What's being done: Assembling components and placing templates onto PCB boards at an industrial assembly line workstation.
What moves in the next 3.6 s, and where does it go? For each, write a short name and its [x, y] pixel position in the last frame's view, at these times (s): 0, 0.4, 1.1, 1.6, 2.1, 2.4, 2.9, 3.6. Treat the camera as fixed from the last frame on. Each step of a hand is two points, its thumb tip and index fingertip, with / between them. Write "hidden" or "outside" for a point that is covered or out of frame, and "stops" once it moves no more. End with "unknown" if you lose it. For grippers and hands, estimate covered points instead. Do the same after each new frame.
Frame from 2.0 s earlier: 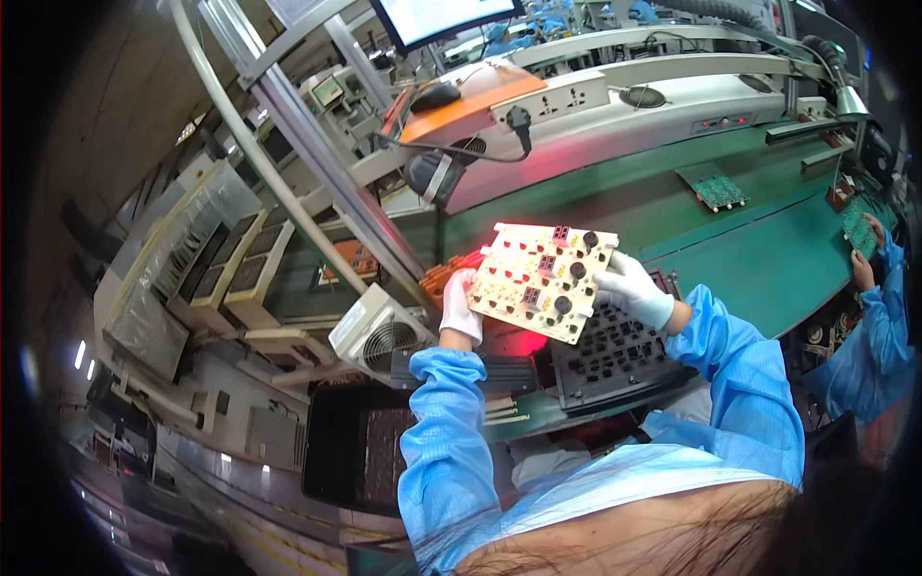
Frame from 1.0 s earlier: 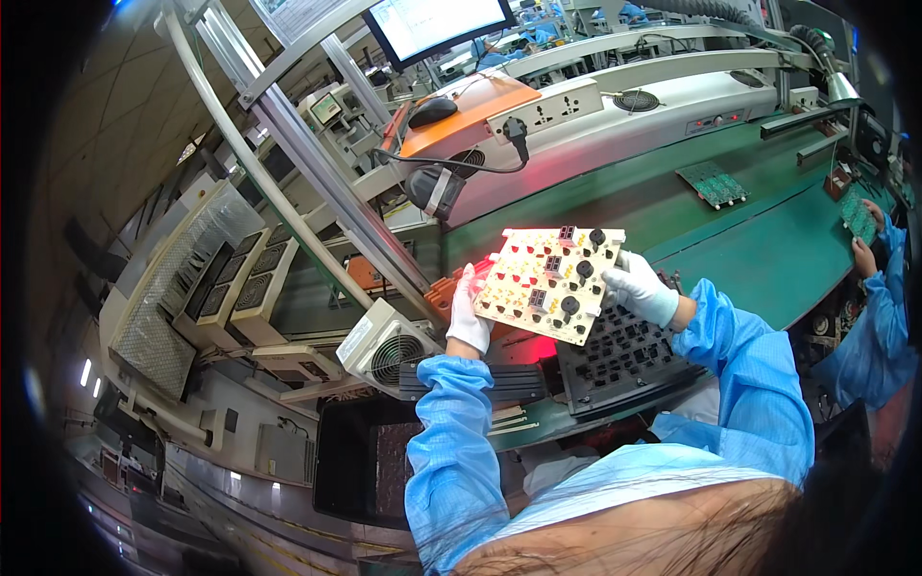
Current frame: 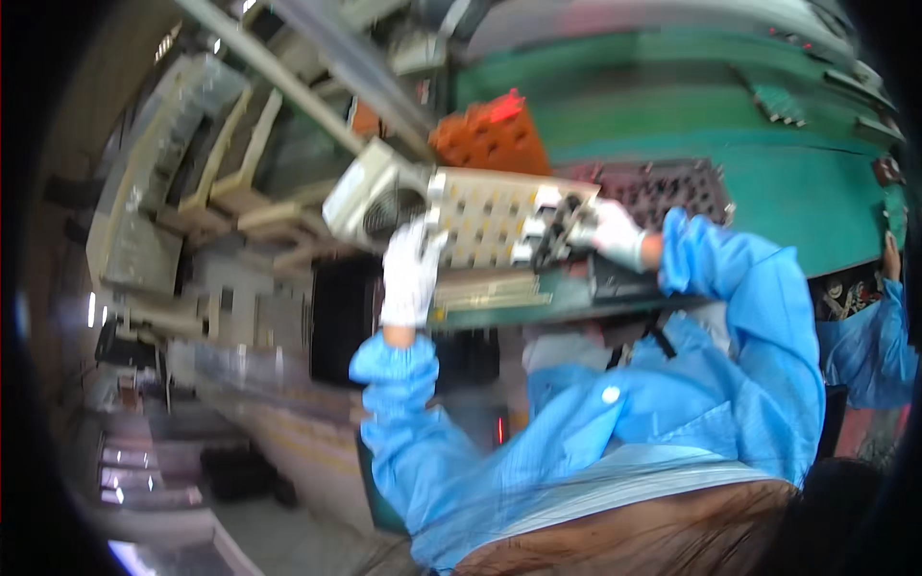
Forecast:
cream circuit board with green underside: [507, 220] [510, 223] [491, 204] [496, 203] [495, 286] [501, 243] [488, 294] [639, 106]
left hand: [443, 239]/[432, 224] [444, 241]/[432, 223] [434, 214]/[421, 213] [438, 223]/[419, 209] [423, 282]/[416, 279] [416, 202]/[421, 228] [426, 313]/[419, 306] [333, 555]/[552, 366]
right hand: [573, 237]/[563, 220] [577, 235]/[571, 216] [554, 215]/[550, 204] [564, 206]/[560, 186] [549, 278]/[559, 285] [551, 242]/[557, 255] [557, 297]/[547, 287] [661, 116]/[654, 109]

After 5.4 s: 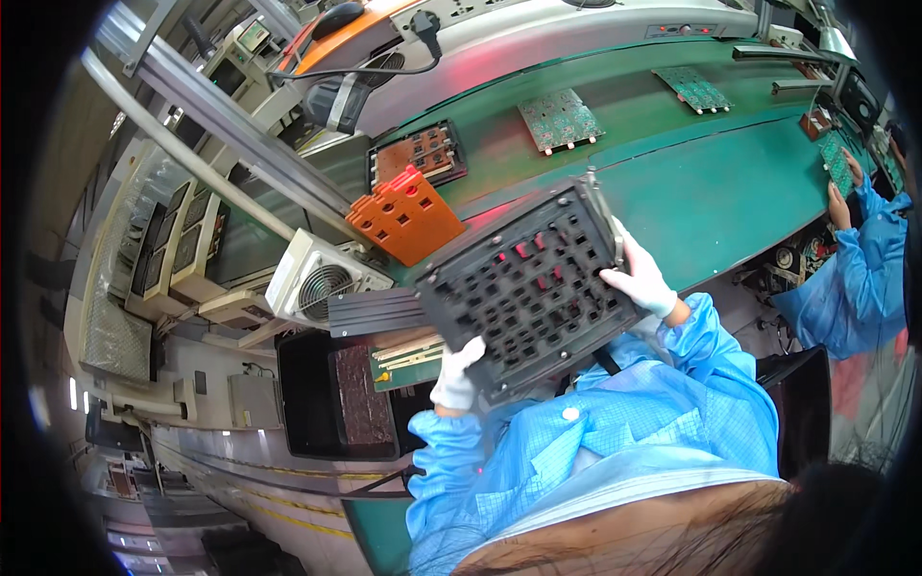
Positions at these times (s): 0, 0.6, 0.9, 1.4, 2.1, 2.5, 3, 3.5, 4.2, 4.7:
black carrier tray: [530, 291] [421, 519] [435, 551] [443, 543] [419, 540] stops
left hand: [480, 345]/[475, 313] [458, 557]/[448, 538] [475, 562]/[464, 553] [485, 549]/[479, 540] [449, 532]/[453, 519] [485, 349]/[469, 336] [502, 315]/[488, 299] [486, 314]/[474, 301] [500, 308]/[491, 295] [495, 301]/[491, 294]
right hand: [604, 275]/[611, 217] [486, 387]/[455, 358] [497, 313]/[486, 302] [507, 300]/[499, 291] [559, 275]/[553, 266] [556, 309]/[549, 297] [592, 293]/[588, 285] [583, 297]/[581, 289] [589, 285]/[587, 278] [594, 279]/[591, 273]

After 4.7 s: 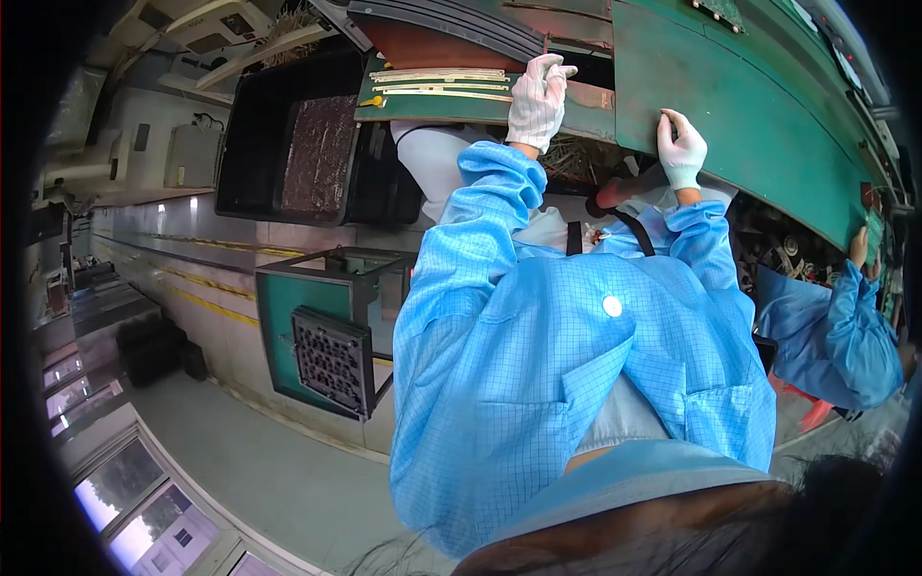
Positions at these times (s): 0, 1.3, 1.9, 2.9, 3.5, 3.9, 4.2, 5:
black carrier tray: hidden hidden hidden outside outside outside [677, 44] [656, 81]
orange template plate with cutouts: hidden hidden hidden outside outside outside [689, 31] [677, 65]
cream circuit board with green underside: hidden hidden hidden hidden hidden [654, 1] [667, 45] [659, 78]
left hand: [557, 71]/[556, 61] [557, 77]/[555, 64] [559, 76]/[558, 62] [605, 98]/[596, 75] [603, 100]/[599, 81] [582, 25]/[587, 38] [591, 27]/[597, 47] [644, 85]/[638, 68]
right hand: [664, 118]/[664, 111] [659, 123]/[660, 116] [661, 121]/[661, 114] [641, 27]/[642, 14] outside [722, 41]/[725, 54] [734, 100]/[739, 108] [668, 91]/[669, 88]

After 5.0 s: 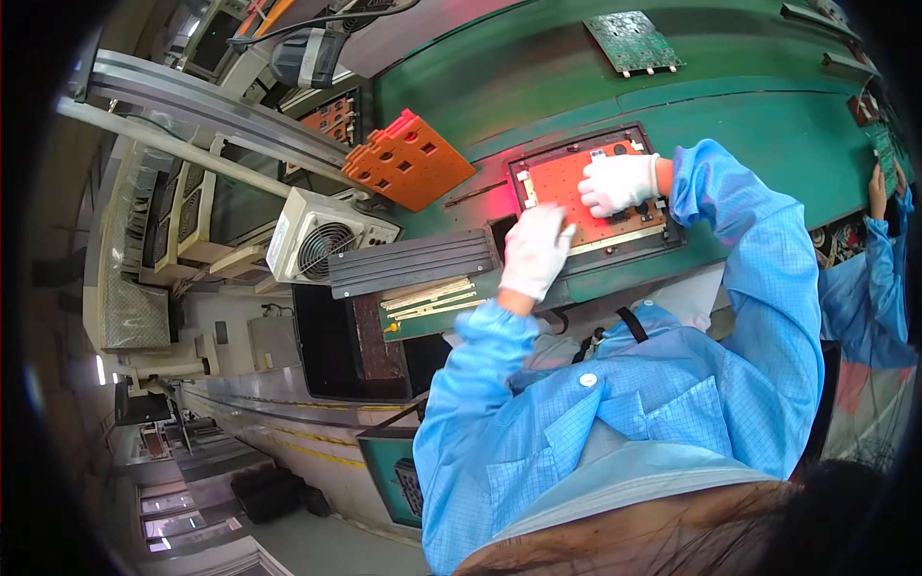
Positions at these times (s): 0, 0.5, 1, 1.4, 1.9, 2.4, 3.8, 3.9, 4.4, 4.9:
orange template plate with cutouts: [589, 192] [589, 192] [589, 192] [589, 192] [589, 195] [508, 149] [388, 176] stops
cream circuit board with green underside: [592, 197] [592, 197] [592, 197] [592, 197] [592, 197] [592, 197] [483, 126] [481, 124] [489, 132] [474, 168]
left hand: [575, 229]/[563, 217] [582, 216]/[572, 198] [521, 172]/[524, 167] [521, 161]/[517, 143] [537, 235]/[548, 210] [532, 233]/[525, 209] [399, 151]/[393, 139] [394, 150]/[389, 139] [402, 138]/[411, 126] [398, 196]/[395, 176]
right hand: [605, 209]/[605, 205] [647, 123]/[644, 119] [634, 142]/[621, 122] [667, 225]/[659, 168] [655, 187]/[644, 158] [568, 128]/[541, 83] [581, 104]/[586, 85] [575, 115]/[560, 116] [562, 119]/[546, 126] [553, 178]/[540, 167]

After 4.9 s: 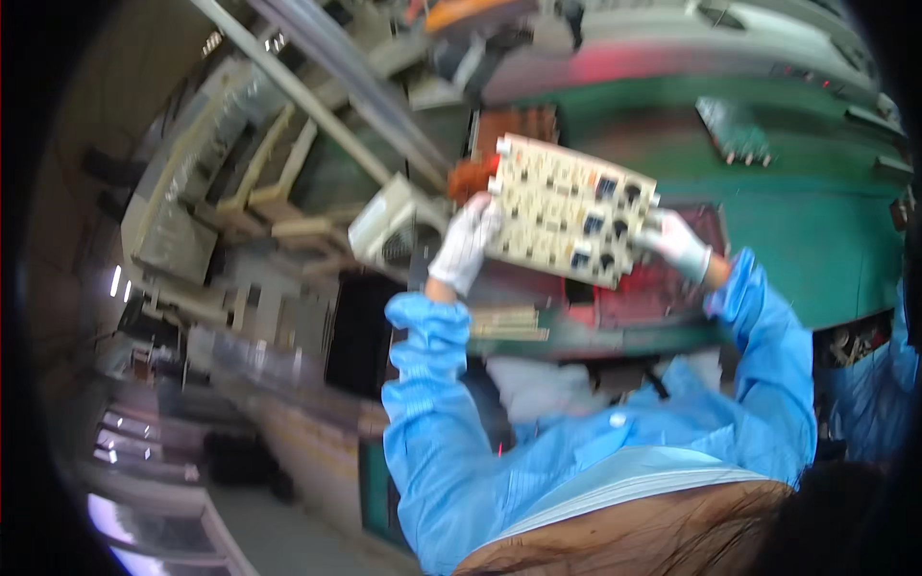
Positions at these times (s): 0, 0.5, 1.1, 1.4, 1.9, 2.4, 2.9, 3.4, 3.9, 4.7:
black carrier tray: [655, 276] [655, 276] [655, 276] [655, 276] [655, 276] [655, 276] [655, 276] [655, 276] [663, 266] [562, 307]
cream circuit board with green underside: [568, 212] [523, 267] [514, 245] [520, 246] [508, 326] [518, 306] [536, 277] [662, 167] [655, 134] [674, 131]
left hand: [495, 218]/[496, 199] [461, 274]/[452, 264] [463, 248]/[452, 251] [466, 258]/[454, 250] [448, 322]/[444, 318] [441, 270]/[447, 289] [486, 329]/[481, 313] [604, 288]/[583, 275] [607, 287]/[590, 285] [525, 346]/[521, 335]
right hand: [634, 237]/[624, 225] [581, 283]/[580, 276] [570, 257]/[572, 258] [577, 256]/[580, 250] [559, 316]/[569, 329] [564, 309]/[565, 305] [596, 251]/[593, 237] [666, 187]/[659, 181] [667, 171]/[671, 147] [661, 257]/[658, 207]

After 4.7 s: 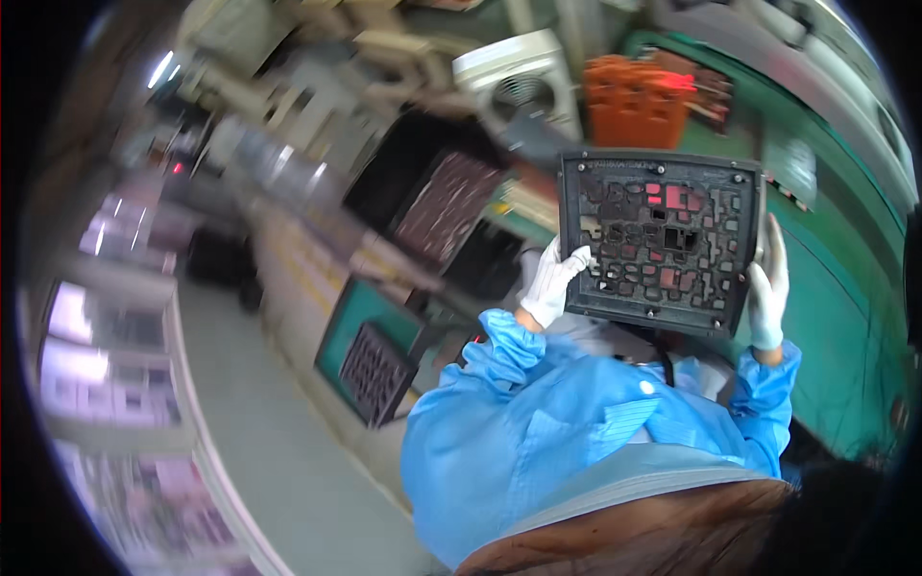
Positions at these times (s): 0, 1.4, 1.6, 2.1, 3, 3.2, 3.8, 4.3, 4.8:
black carrier tray: [660, 242] [370, 372] [370, 369] [376, 354] stops
black tray with circuit board and orange template: [700, 86] [700, 86] [700, 86] [700, 86] [700, 86] [700, 86] [736, 89] [785, 191] [738, 270]
left hand: [584, 256]/[585, 243] [399, 392]/[394, 397] [403, 388]/[394, 391] [447, 301]/[453, 314] [685, 289]/[684, 267] [687, 291]/[688, 269] [685, 290]/[688, 268] [662, 197]/[675, 214] [656, 262]/[635, 261]
right hand: [752, 262]/[768, 219] [720, 273]/[718, 258] [720, 275]/[719, 260] [703, 283]/[704, 262] [733, 181]/[741, 171] [739, 140]/[747, 141] [757, 121]/[760, 127] [806, 246]/[815, 250] [757, 336]/[766, 323]

